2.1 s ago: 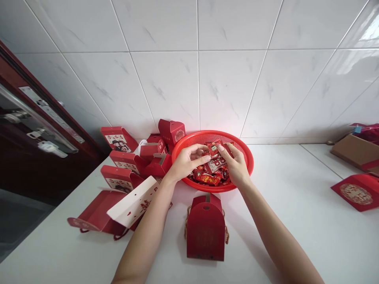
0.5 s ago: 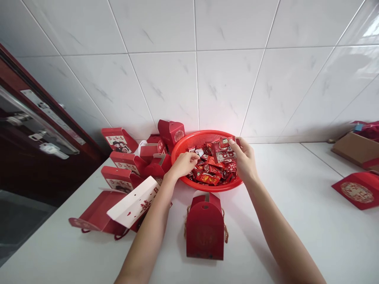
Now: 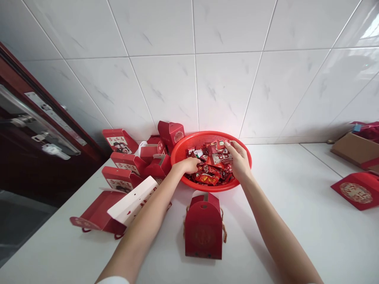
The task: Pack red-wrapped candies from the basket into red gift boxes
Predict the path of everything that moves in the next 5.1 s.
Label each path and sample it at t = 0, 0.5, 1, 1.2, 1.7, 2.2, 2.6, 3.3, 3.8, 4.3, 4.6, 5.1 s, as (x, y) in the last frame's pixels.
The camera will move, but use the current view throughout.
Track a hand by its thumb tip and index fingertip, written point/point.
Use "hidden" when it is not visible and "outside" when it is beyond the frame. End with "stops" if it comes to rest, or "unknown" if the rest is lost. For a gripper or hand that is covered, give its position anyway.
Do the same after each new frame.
red gift box with rope handles: (204, 227) (204, 227) (204, 227) (204, 227) (204, 227) (204, 227) (204, 227) (215, 244) (224, 244) (223, 249) (227, 270) (225, 268)
red and white patterned candy packet: (221, 153) (221, 155) (220, 155) (220, 154) (220, 155) (230, 150) (229, 153) (206, 211) (226, 202) (249, 216) (242, 246) (222, 252)
small red and yellow candy: hidden hidden hidden hidden hidden hidden hidden hidden hidden hidden (193, 261) (188, 267)
left hand: (194, 171)/(202, 167) (197, 169)/(204, 167) (195, 169)/(202, 171) (195, 170)/(200, 170) (200, 170)/(199, 165) (202, 147)/(202, 146) (204, 171)/(205, 173) (205, 253)/(219, 248) (218, 221)/(195, 224) (227, 217)/(206, 224) outside/(195, 273) outside/(192, 278)
right hand: (223, 141)/(225, 147) (224, 141)/(226, 148) (224, 141)/(225, 148) (224, 142)/(225, 149) (224, 141)/(225, 149) (233, 137)/(233, 145) (232, 139)/(232, 146) (206, 191)/(205, 192) (223, 185)/(226, 187) (250, 197)/(249, 204) (235, 222)/(249, 236) (227, 244)/(229, 259)

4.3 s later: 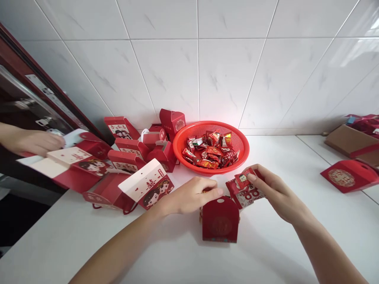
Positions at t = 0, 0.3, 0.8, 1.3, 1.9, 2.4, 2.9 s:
red gift box with rope handles: (220, 219) (223, 235) (222, 233) (221, 243) (221, 232) (219, 229) (220, 228)
red and white patterned candy packet: (245, 189) (237, 211) (220, 219) (209, 239) (211, 223) (217, 211) (217, 211)
small red and yellow candy: hidden (195, 226) (190, 232) (190, 239) (195, 216) (217, 200) (222, 214)
left hand: (225, 192)/(206, 198) (213, 245)/(197, 235) (209, 246)/(194, 239) (212, 270)/(194, 244) (217, 232)/(208, 220) (220, 211)/(224, 176) (194, 218)/(211, 217)
right hand: (247, 173)/(245, 182) (232, 193)/(243, 207) (225, 214)/(226, 226) (219, 228)/(213, 232) (215, 216)/(213, 221) (216, 198)/(211, 194) (223, 213)/(224, 223)

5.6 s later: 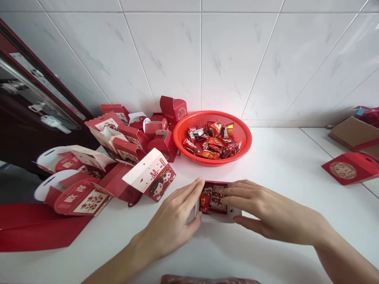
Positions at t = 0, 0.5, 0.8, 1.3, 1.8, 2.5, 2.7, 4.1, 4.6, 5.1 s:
red gift box with rope handles: (217, 204) (215, 201) (216, 198) (217, 195) (216, 193) (214, 190) (211, 188) (215, 187) (213, 188) (258, 178)
left hand: (196, 209)/(209, 180) (197, 204)/(207, 180) (206, 203)/(208, 179) (207, 191)/(218, 174) (209, 189)/(210, 171) (208, 191)/(208, 185) (206, 187)/(205, 181) (204, 189)/(210, 179) (216, 196)/(215, 175) (199, 187)/(205, 185)
right hand: (233, 216)/(226, 219) (232, 201)/(216, 196) (225, 198)/(215, 185) (224, 186)/(223, 186) (225, 186)/(223, 188) (222, 195)/(221, 178) (218, 193)/(218, 171) (223, 189)/(216, 183) (216, 189)/(214, 187) (282, 151)/(291, 138)

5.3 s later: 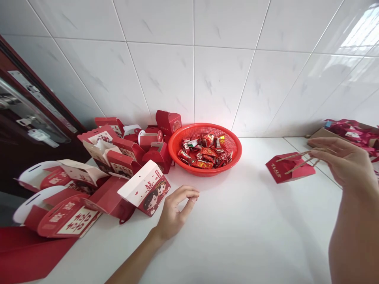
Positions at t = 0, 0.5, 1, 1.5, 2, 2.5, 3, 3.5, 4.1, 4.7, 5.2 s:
red gift box with rope handles: (290, 168) (320, 169) (316, 170) stops
cream and red gift box with cartoon couple: (146, 189) (146, 189) (146, 189) (148, 190) (171, 196) (191, 194) (189, 198) (194, 200) (199, 203) (195, 204) (195, 204)
left hand: (194, 196)/(200, 199) (196, 198)/(201, 204) (186, 201)/(197, 201) (136, 181)/(134, 176) (181, 177)/(188, 169) (183, 174)/(186, 176) (184, 194)/(179, 200) (184, 198)/(187, 186) (189, 189)/(197, 189) (183, 185)/(189, 188) (185, 163)/(186, 165)
right hand: (306, 152)/(310, 142) (336, 155)/(330, 149) unknown

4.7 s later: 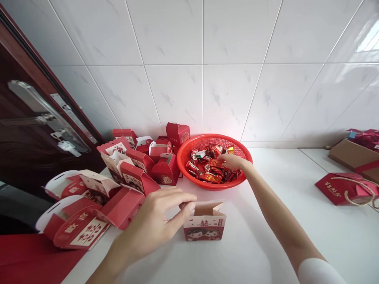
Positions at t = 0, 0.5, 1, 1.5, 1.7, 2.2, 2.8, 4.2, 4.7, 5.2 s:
orange-red candy packet with gold print: hidden (216, 164) (205, 154) (204, 155) (203, 155) (203, 154) (201, 152) (198, 151) stops
left hand: (191, 203)/(197, 206) (193, 178)/(194, 180) (210, 162)/(208, 160) (203, 155)/(205, 156) (202, 154)/(204, 154) (208, 162)/(203, 153) (204, 158)/(202, 152) (197, 154)/(195, 153) (196, 153)/(192, 147) (201, 158)/(202, 154)
right hand: (221, 165)/(219, 166) (218, 170)/(221, 163) (210, 151)/(212, 156) (211, 152)/(215, 159) (211, 155)/(214, 160) (211, 158)/(214, 159) (209, 158)/(211, 155) (215, 171)/(221, 166) (210, 153)/(212, 148) (209, 152)/(214, 150)

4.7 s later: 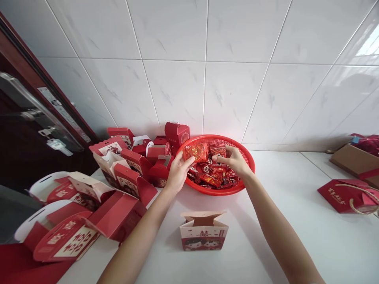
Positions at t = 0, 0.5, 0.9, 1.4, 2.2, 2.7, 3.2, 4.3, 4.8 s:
left hand: (197, 157)/(192, 149) (202, 161)/(203, 157) (207, 164)/(206, 163) (204, 162)/(204, 162) (201, 161)/(202, 160) (200, 161)/(201, 160) (197, 159)/(198, 155) (197, 160)/(194, 151) (197, 160)/(195, 152)
right hand: (211, 157)/(214, 151) (211, 156)/(216, 154) (208, 159)/(215, 160) (211, 158)/(218, 161) (212, 155)/(214, 160) (212, 155)/(216, 161) (208, 159)/(213, 162) (224, 150)/(230, 154) (232, 154)/(228, 153)

